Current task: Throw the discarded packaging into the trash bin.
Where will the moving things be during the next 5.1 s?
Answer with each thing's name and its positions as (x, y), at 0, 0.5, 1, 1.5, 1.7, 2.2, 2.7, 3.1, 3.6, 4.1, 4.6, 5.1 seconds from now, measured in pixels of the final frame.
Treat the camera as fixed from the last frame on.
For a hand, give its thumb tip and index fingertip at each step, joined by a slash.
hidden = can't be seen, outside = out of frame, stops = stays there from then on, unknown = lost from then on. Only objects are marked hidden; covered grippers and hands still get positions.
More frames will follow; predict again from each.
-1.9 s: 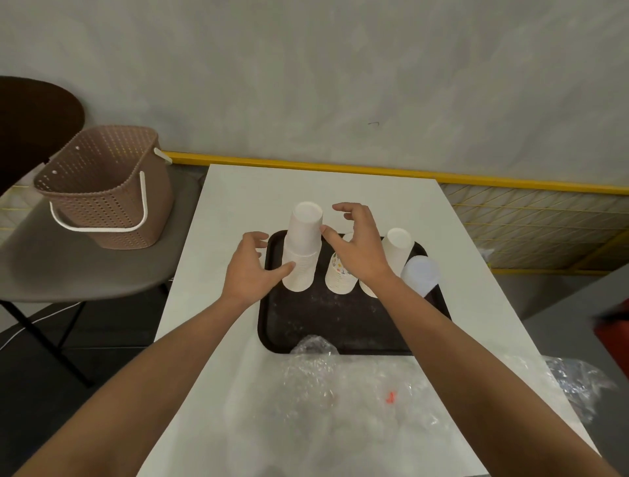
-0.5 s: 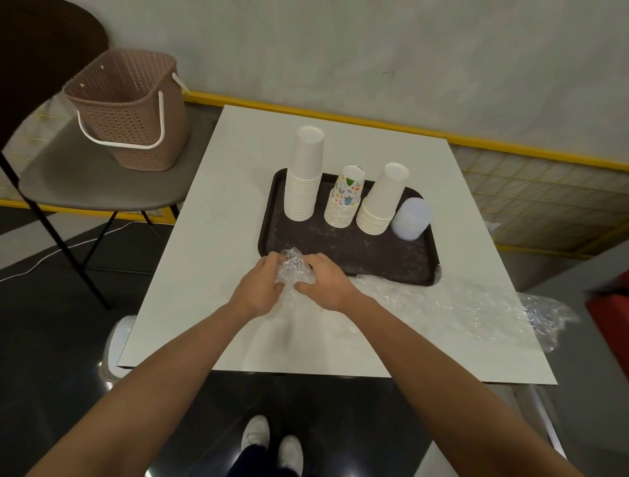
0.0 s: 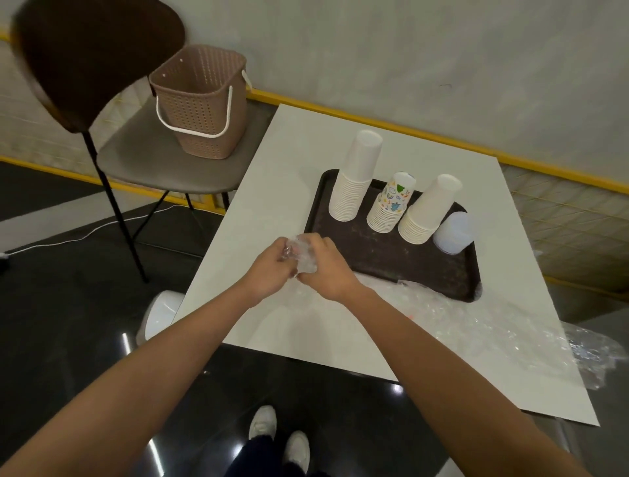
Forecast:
clear plastic wrapper: (301, 255) (195, 258) (127, 297) (158, 318) (166, 324) (172, 331) hidden hidden hidden hidden hidden hidden
clear plastic wrapper with orange sticker: (437, 313) (437, 313) (437, 313) (437, 313) (437, 313) (437, 313) (437, 313) (437, 313) (437, 313) (437, 313) (437, 313) (402, 309)
white trash bin swing lid: (162, 315) (162, 315) (162, 315) (162, 315) (165, 309) (178, 301) (172, 305) (161, 314) stops
left hand: (294, 262)/(300, 250) (198, 240)/(198, 223) (130, 294)/(128, 280) (152, 315)/(157, 313) (166, 328)/(169, 316) (171, 333)/(175, 323) (164, 329)/(168, 324) (134, 321)/(137, 314) (121, 277)/(123, 268) (275, 289)/(269, 250) (373, 337)/(373, 271) (392, 340)/(390, 285)
right hand: (298, 275)/(298, 237) (195, 256)/(199, 242) (126, 298)/(140, 273) (157, 320)/(167, 309) (166, 330)/(173, 317) (169, 339)/(174, 329) (168, 334)/(171, 324) (141, 328)/(149, 316) (125, 296)/(134, 282) (298, 287)/(305, 270) (421, 320)/(431, 272) (421, 323)/(430, 287)

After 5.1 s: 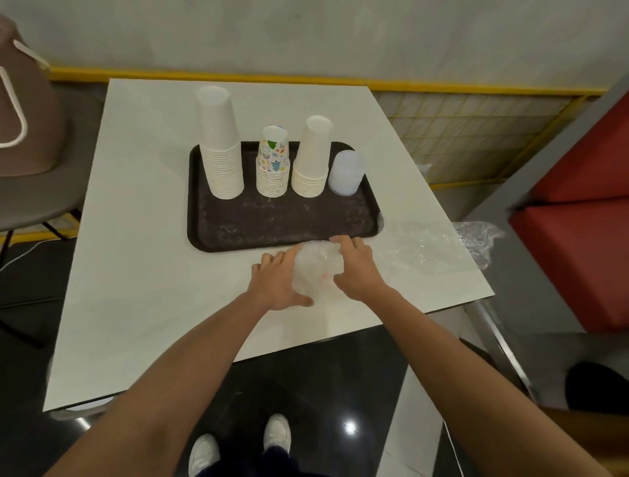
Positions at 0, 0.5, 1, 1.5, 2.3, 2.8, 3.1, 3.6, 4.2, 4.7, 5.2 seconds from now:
clear plastic wrapper with orange sticker: (318, 266) (314, 242) (305, 235) (295, 250) (267, 263) (168, 275) (54, 303) outside (83, 377) (109, 377) (87, 381)
white trash bin swing lid: (57, 379) (57, 379) (57, 379) (57, 379) (57, 379) (57, 379) (57, 379) (57, 379) (57, 379) (69, 355) (61, 361)
left hand: (314, 300)/(297, 247) (288, 260)/(287, 262) (319, 233)/(296, 205) (284, 235)/(284, 233) (240, 250)/(237, 242) (108, 277)/(89, 245) outside outside (46, 397)/(49, 375) (88, 387)/(92, 376) (53, 393)/(59, 380)
right hand: (334, 274)/(333, 236) (333, 246)/(333, 235) (311, 247)/(297, 233) (311, 274)/(334, 238) (304, 266)/(294, 254) (208, 268)/(171, 251) (91, 286)/(58, 291) outside (67, 387)/(70, 374) (88, 380)/(90, 369) (71, 390)/(76, 379)

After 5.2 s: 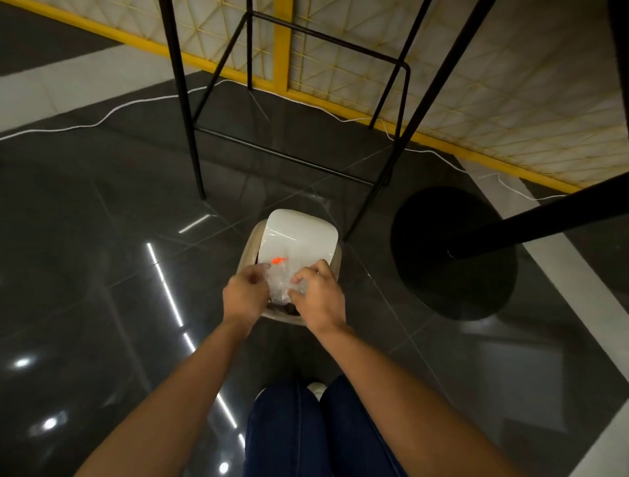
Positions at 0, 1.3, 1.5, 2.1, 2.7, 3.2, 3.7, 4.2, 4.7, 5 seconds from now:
clear plastic wrapper with orange sticker: (281, 277) (288, 297) stops
white trash bin swing lid: (299, 246) (303, 264) stops
left hand: (262, 280)/(267, 264) (279, 293)/(278, 292) (277, 293)/(275, 284) (338, 187)/(349, 167) unknown
right hand: (290, 289)/(294, 276) (296, 303)/(295, 287) (298, 303)/(298, 285) (374, 240)/(362, 189) unknown

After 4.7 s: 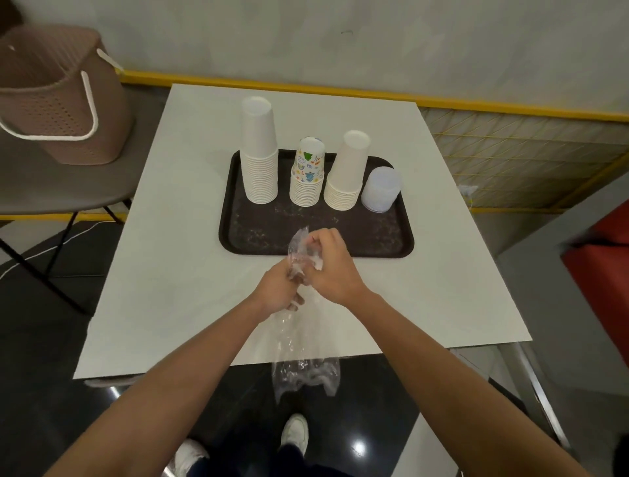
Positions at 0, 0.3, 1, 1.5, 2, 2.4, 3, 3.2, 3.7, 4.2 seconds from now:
long clear plastic sleeve: (304, 320) (225, 324) outside outside (59, 354) (85, 362) (91, 358) (105, 357) (70, 363) (70, 363)
white trash bin swing lid: (53, 347) (53, 347) (53, 347) (53, 347) (53, 347) (83, 331) (76, 332) (73, 333) (61, 336) (62, 335)
left hand: (298, 274)/(310, 267) (234, 283)/(248, 274) (23, 283)/(54, 286) (1, 328)/outside (97, 351)/(91, 345) (107, 372)/(115, 358) (127, 373)/(129, 355) (127, 380)/(133, 364) (107, 361)/(106, 366) (93, 357)/(93, 335)
right hand: (299, 263)/(303, 244) (237, 333)/(227, 250) (33, 289)/(27, 267) outside/(0, 310) (102, 359)/(97, 346) (124, 363)/(123, 360) (122, 359)/(118, 352) (122, 359)/(117, 349) (112, 358)/(112, 340) (111, 358)/(116, 331)

